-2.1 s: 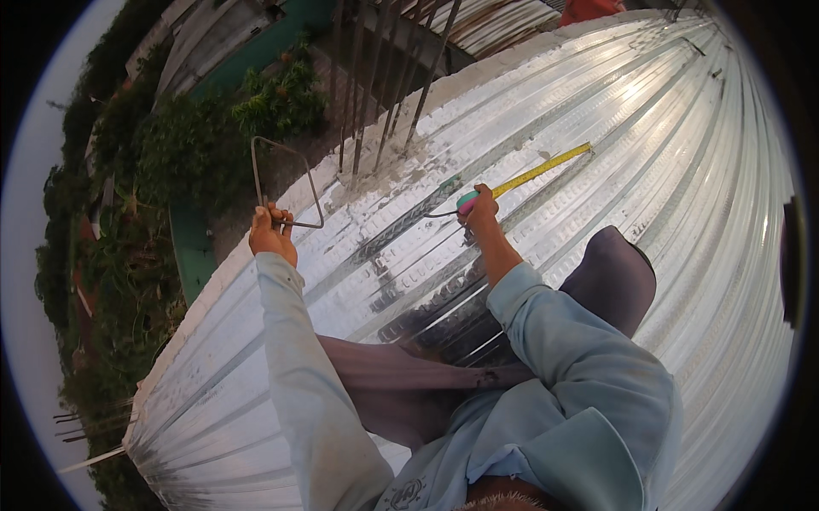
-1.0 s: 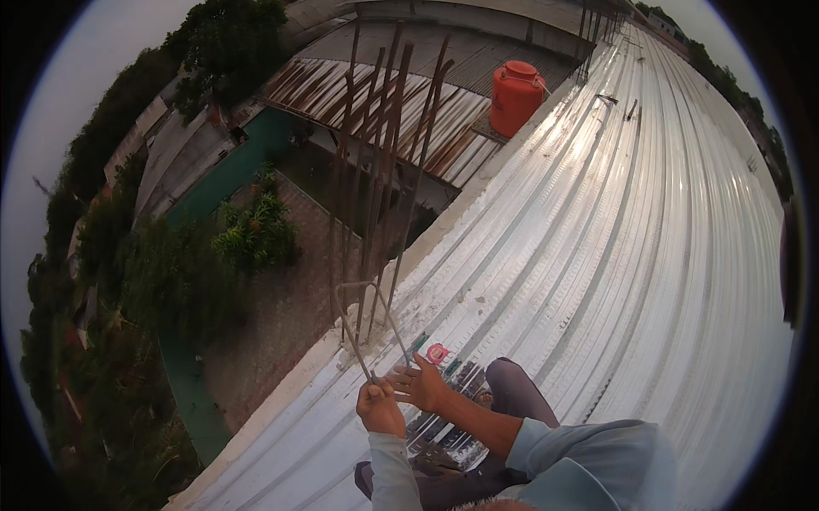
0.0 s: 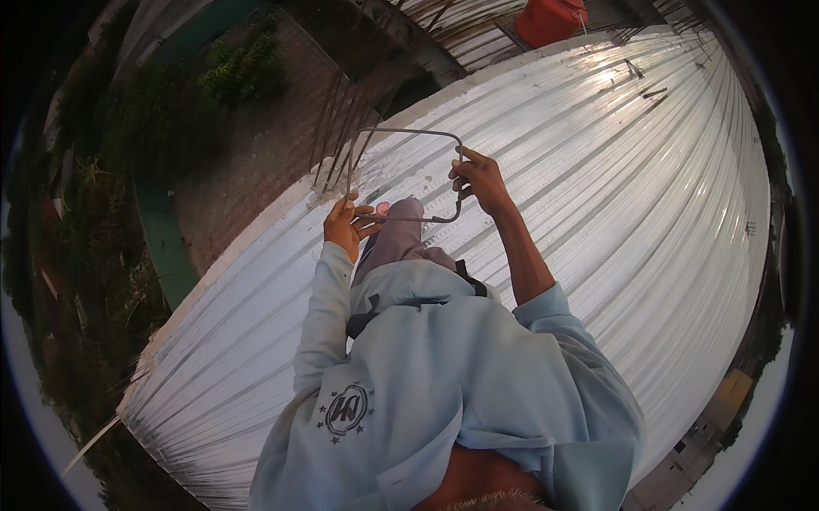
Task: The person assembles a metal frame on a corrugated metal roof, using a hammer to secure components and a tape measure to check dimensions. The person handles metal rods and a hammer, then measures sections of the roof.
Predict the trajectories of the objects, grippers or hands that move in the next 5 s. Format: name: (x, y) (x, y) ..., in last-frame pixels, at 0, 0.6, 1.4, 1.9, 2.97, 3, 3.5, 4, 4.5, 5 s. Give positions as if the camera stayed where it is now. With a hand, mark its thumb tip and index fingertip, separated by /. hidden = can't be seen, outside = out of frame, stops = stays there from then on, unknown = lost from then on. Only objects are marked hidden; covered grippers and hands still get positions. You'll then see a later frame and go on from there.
square rebar stirrup: (404, 175) (386, 84) (380, 14) outside (406, 14) (405, 15) (396, 25) (387, 36) stops
left hand: (349, 203)/(357, 196) (326, 115)/(328, 111) outside outside/(311, 1) outside/(352, 0) outside (359, 4)/(349, 2) (342, 26)/(332, 30) (349, 35)/(347, 39) (347, 44)/(338, 44)
right hand: (455, 162)/(456, 151) (449, 76)/(448, 73) outside outside (452, 16)/(443, 22) (452, 18)/(443, 23) (439, 37)/(431, 40) stops

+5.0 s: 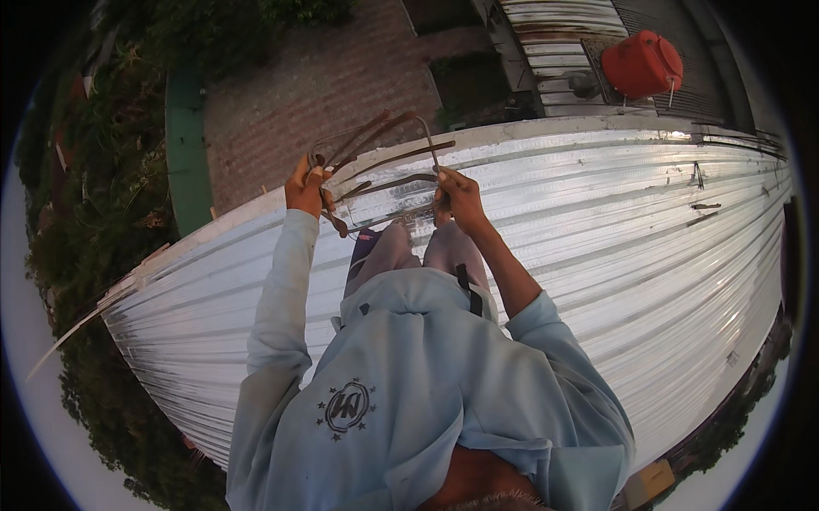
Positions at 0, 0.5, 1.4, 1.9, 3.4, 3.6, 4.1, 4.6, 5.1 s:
square rebar stirrup: (376, 170) (369, 173) (381, 161) (381, 165) (359, 155) (347, 171) (336, 180) stops
left hand: (317, 172)/(313, 155) (315, 168)/(311, 159) (325, 139)/(336, 139) (318, 142)/(328, 136) (305, 151)/(317, 135) (303, 160)/(315, 146) (301, 174)/(308, 163) (298, 169)/(298, 160) (303, 173)/(302, 165)
right hand: (442, 177)/(436, 170) (430, 181)/(424, 167) (437, 158)/(431, 156) (421, 137)/(420, 127) (414, 163)/(394, 144) (397, 176)/(378, 151) (365, 180)/(360, 158) (364, 165)/(356, 158) (352, 181)/(353, 166)

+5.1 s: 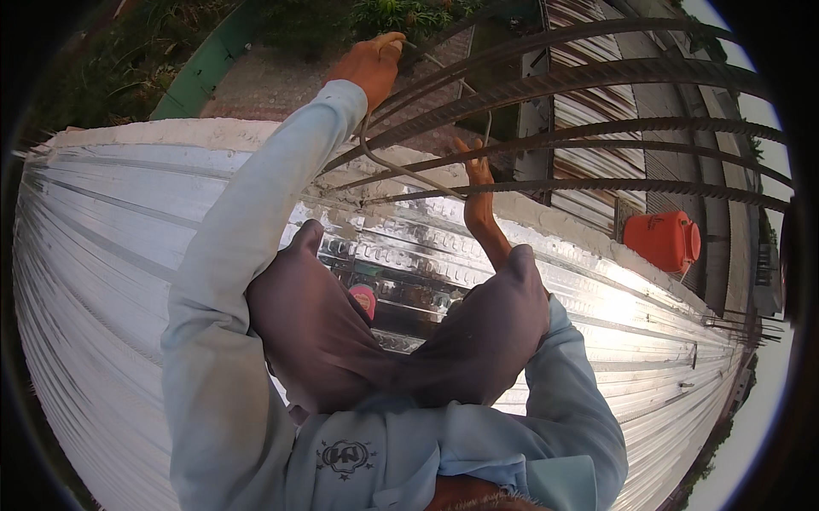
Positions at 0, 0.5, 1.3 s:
square rebar stirrup: (427, 121) (427, 124) (406, 135)
left hand: (395, 47)/(398, 41) (400, 36)/(409, 35) (377, 59)/(385, 63)
right hand: (475, 156)/(475, 137) (514, 143)/(487, 128) (466, 135)/(437, 144)

